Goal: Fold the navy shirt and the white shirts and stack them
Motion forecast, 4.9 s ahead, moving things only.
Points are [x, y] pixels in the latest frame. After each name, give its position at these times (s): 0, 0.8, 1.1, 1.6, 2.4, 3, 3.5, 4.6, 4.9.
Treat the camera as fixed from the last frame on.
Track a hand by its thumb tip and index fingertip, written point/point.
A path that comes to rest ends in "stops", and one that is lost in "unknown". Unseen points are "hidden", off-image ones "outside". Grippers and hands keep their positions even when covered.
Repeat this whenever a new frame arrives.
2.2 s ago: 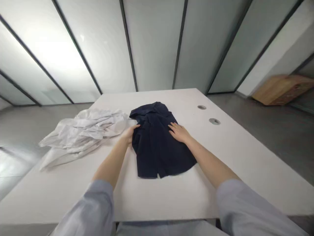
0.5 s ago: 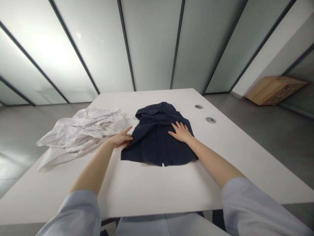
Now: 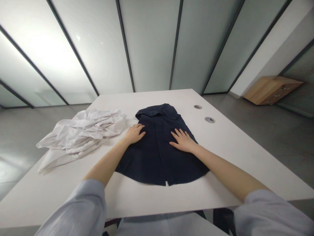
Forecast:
navy short-sleeved shirt: [159, 141] [161, 146] [160, 147] [163, 148] [161, 149] [160, 148] [161, 148] stops
left hand: [145, 133]/[146, 127] [148, 136]/[145, 130] [145, 121]/[145, 115] [150, 105]/[149, 102] [137, 109]/[138, 108] [143, 124]/[141, 119] [151, 141]/[148, 133] [136, 121]/[135, 121] [136, 111]/[136, 110]
right hand: [169, 142]/[171, 132] [171, 134]/[174, 127] [173, 127]/[173, 125] [179, 124]/[175, 126] [175, 128]/[176, 124] [167, 128]/[168, 122] [167, 128]/[170, 122] [172, 127]/[175, 122] [172, 127]/[175, 122]

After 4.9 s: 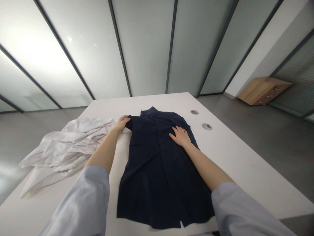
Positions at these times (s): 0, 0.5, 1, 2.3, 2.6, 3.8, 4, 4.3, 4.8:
left hand: [131, 119]/[132, 117] [131, 119]/[132, 112] [148, 142]/[144, 134] [148, 136]/[143, 130] [148, 136]/[143, 130] [145, 135]/[141, 130] [141, 136]/[139, 134] stops
right hand: [170, 134]/[173, 128] [170, 134]/[172, 128] [169, 138]/[172, 132] [184, 120]/[182, 122] [202, 115]/[201, 113] [167, 134]/[171, 128] [172, 129]/[173, 127] [191, 121]/[197, 122] [187, 117]/[189, 115]

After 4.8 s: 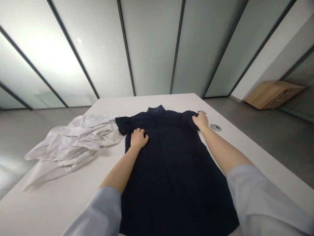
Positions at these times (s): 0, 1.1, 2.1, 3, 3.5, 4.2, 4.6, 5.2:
navy short-sleeved shirt: [166, 162] [165, 162] [163, 164] [161, 163] [162, 162] [162, 162] [164, 166] [166, 171]
left hand: [146, 135]/[144, 134] [149, 136]/[146, 130] [124, 128]/[113, 123] [136, 115]/[135, 115] [146, 132]/[142, 126] [149, 133]/[144, 127] [148, 135]/[145, 129] [144, 140]/[142, 134]
right hand: [194, 118]/[196, 115] [173, 128]/[177, 123] [167, 137]/[168, 131] [166, 137]/[167, 131] [166, 137]/[167, 131] [169, 134]/[173, 127] [173, 133]/[175, 130] [176, 136]/[175, 131]

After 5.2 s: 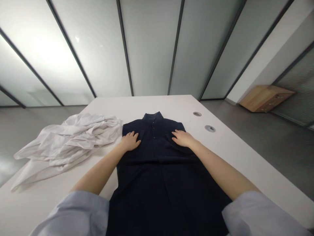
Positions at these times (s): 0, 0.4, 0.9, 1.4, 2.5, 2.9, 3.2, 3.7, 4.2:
navy short-sleeved shirt: [161, 170] [160, 167] [159, 166] [158, 166] [158, 166] [159, 165] [158, 161] [158, 153] [158, 151]
left hand: [140, 139]/[138, 133] [142, 121]/[141, 118] [142, 120]/[142, 119] [140, 125]/[141, 122] [146, 133]/[140, 127] [147, 131]/[140, 125] [147, 128]/[140, 122] [148, 129]/[142, 123] [148, 135]/[141, 127]
right hand: [172, 136]/[171, 131] [170, 121]/[168, 119] [167, 119]/[165, 118] [169, 122]/[167, 120] [166, 120]/[168, 118] [165, 131]/[166, 125] [161, 134]/[165, 127] [159, 126]/[163, 120] [164, 133]/[166, 127]

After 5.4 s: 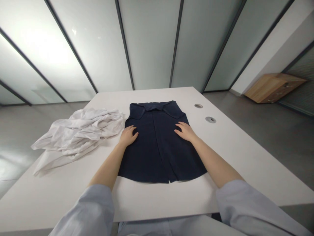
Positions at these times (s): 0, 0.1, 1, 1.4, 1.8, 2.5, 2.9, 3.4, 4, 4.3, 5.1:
navy short-sleeved shirt: [159, 140] [159, 140] [158, 140] [158, 139] [159, 137] [157, 130] [158, 129] [158, 127] [157, 122] [159, 126] [156, 129]
left hand: [138, 132]/[136, 128] [137, 132]/[136, 128] [138, 133]/[136, 133] [138, 136]/[138, 136] [143, 136]/[140, 133] [148, 138]/[147, 137] [146, 131]/[146, 132] [148, 149]/[153, 141] [125, 137]/[130, 132] unknown
right hand: [175, 130]/[175, 125] [175, 129]/[175, 125] [177, 130]/[177, 132] [175, 135]/[175, 133] [174, 134]/[173, 132] [166, 137]/[166, 132] [156, 153]/[156, 140] [171, 148]/[166, 142] [190, 134]/[183, 128] [203, 130]/[199, 128] [170, 120]/[172, 114]

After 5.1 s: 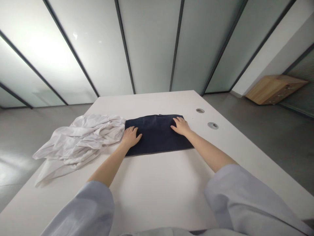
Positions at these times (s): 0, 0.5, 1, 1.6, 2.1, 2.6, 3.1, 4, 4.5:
navy short-sleeved shirt: [157, 134] [160, 138] [160, 138] [160, 126] [160, 125] [161, 126] [160, 126] [161, 135] [159, 148]
left hand: [140, 134]/[137, 128] [136, 132]/[131, 127] [132, 134]/[129, 133] [136, 132]/[134, 130] [130, 132]/[130, 135] [128, 133]/[128, 136] [137, 136]/[136, 129] [147, 129]/[143, 123] [145, 138]/[141, 133]
right hand: [172, 125]/[173, 119] [181, 132]/[185, 126] [187, 131]/[190, 134] [184, 126]/[187, 123] [191, 134]/[192, 131] [196, 132]/[193, 130] [181, 137]/[179, 130] [169, 130]/[172, 125] [170, 138]/[172, 133]

